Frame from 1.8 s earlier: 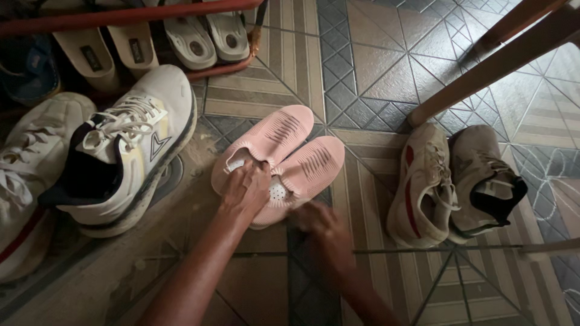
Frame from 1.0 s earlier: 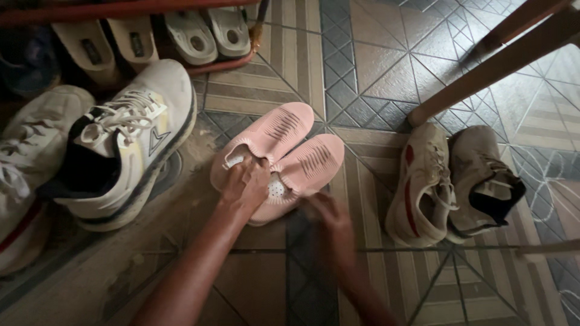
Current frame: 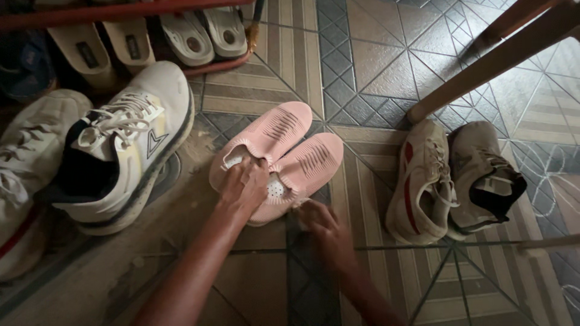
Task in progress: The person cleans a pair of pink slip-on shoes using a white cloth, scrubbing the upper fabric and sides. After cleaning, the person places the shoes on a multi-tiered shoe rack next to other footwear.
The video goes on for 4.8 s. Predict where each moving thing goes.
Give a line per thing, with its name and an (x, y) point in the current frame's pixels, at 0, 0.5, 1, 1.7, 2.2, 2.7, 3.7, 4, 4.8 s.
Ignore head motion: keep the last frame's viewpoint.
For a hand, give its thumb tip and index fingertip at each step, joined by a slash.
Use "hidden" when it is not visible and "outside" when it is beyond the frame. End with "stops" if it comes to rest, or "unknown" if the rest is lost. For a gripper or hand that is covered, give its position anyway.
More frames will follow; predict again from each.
white cloth: (300, 206) (316, 192) (314, 194) (311, 196) (303, 201) (292, 207) (310, 205) (307, 204) hidden
right hand: (312, 223)/(298, 210) (324, 220)/(310, 194) (323, 219)/(303, 196) (318, 218)/(304, 197) (313, 220)/(301, 206) (316, 230)/(289, 207) (321, 230)/(307, 202) (313, 233)/(305, 204) (304, 225)/(293, 207)

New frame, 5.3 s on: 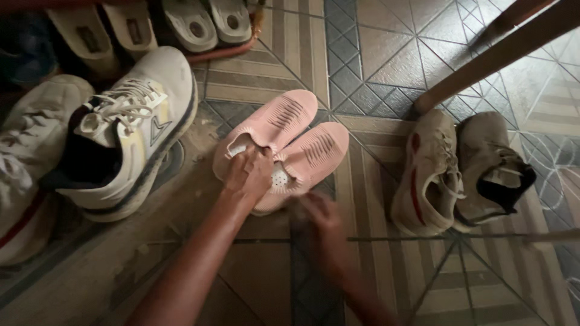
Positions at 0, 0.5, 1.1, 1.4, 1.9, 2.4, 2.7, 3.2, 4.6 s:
white cloth: hidden (313, 193) (318, 185) (321, 185) (310, 190) (301, 192) (302, 193) (321, 187) (309, 191)
right hand: (309, 217)/(298, 196) (320, 218)/(312, 191) (321, 207)/(309, 183) (328, 206)/(315, 182) (324, 209)/(309, 193) (320, 209)/(300, 190) (320, 215)/(299, 194) (329, 210)/(315, 186) (317, 215)/(306, 194)

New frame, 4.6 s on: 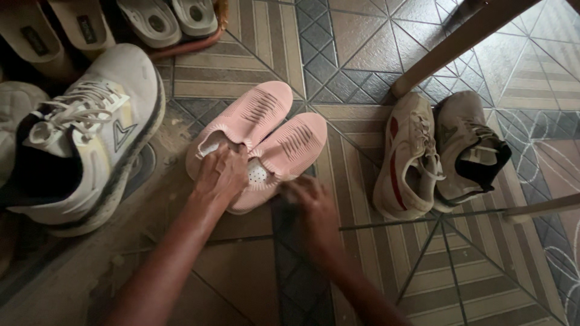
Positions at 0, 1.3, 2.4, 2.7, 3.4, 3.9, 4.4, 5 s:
white cloth: (287, 183) (226, 139) (241, 166) (251, 178) (263, 192) (275, 191) (269, 199) (282, 191)
left hand: (241, 164)/(241, 147) (242, 196)/(182, 152) (244, 196)/(183, 154) (238, 192)/(182, 153) (239, 199)/(183, 157) (236, 199)/(181, 157) (237, 200)/(183, 157) (235, 208)/(234, 178)
right hand: (297, 206)/(284, 187) (245, 144)/(231, 135) (259, 174)/(246, 167) (260, 187)/(251, 180) (275, 198)/(263, 190) (288, 206)/(277, 189) (275, 217)/(265, 197) (290, 202)/(282, 185)

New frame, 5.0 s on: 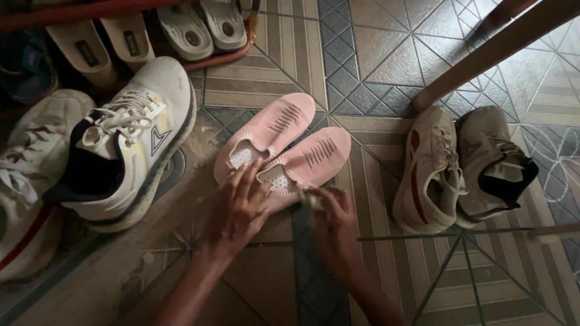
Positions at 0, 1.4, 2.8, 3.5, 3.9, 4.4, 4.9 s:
white cloth: (310, 198) (304, 161) (316, 164) (305, 162) (309, 147) (310, 162) (321, 183)
left hand: (264, 212)/(266, 184) (267, 204)/(266, 186) (267, 205)/(267, 185) (262, 195)/(266, 183) (269, 201)/(267, 185) (269, 201)/(267, 185) (269, 207)/(267, 189)
right hand: (317, 210)/(311, 193) (299, 177)/(299, 171) (306, 184)/(312, 176) (305, 182)/(301, 168) (302, 173)/(299, 157) (306, 182)/(307, 171) (318, 199)/(322, 184)

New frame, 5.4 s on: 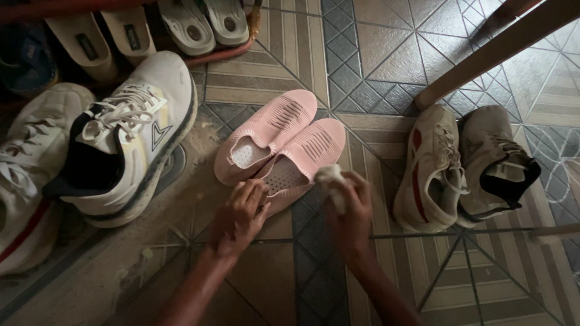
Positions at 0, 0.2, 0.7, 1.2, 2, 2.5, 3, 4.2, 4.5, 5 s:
white cloth: (330, 178) (332, 178) (323, 181) (340, 175) (334, 146) (305, 144) (331, 149) (299, 134) (292, 129) (289, 131)
left hand: (268, 205)/(263, 188) (269, 206)/(265, 191) (269, 204)/(267, 190) (267, 205)/(263, 188) (268, 205)/(264, 188) (268, 202)/(266, 188) (268, 204)/(264, 188) (244, 139)/(252, 127) (256, 123)/(252, 127) (243, 118)/(231, 120)
right hand: (326, 194)/(329, 181) (329, 196)/(333, 180) (325, 200)/(326, 182) (336, 186)/(341, 173) (331, 155)/(327, 142) (306, 162)/(297, 144) (323, 163)/(315, 150) (287, 150)/(288, 143) (268, 150)/(285, 134) (272, 154)/(276, 143)

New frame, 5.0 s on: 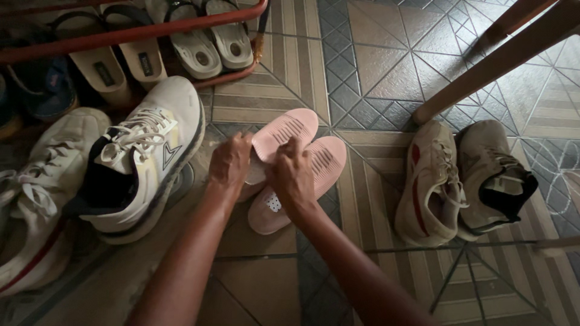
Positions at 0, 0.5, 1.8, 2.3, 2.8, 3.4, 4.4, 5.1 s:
white cloth: (288, 148) (293, 151) (302, 136) (295, 131) (293, 128) (303, 147) (308, 181) (318, 195)
left hand: (243, 136)/(231, 138) (241, 132)/(240, 142) (252, 167)/(270, 150) (249, 168)/(269, 151) (257, 168)/(270, 148) (267, 178)/(260, 150) (283, 222)/(240, 166) (281, 218)/(237, 167)
right hand: (271, 171)/(275, 159) (279, 169)/(287, 159) (302, 157)/(303, 139) (295, 153)/(286, 137) (297, 147)/(288, 135) (308, 165)/(301, 151) (316, 198)/(317, 188) (324, 212)/(324, 198)

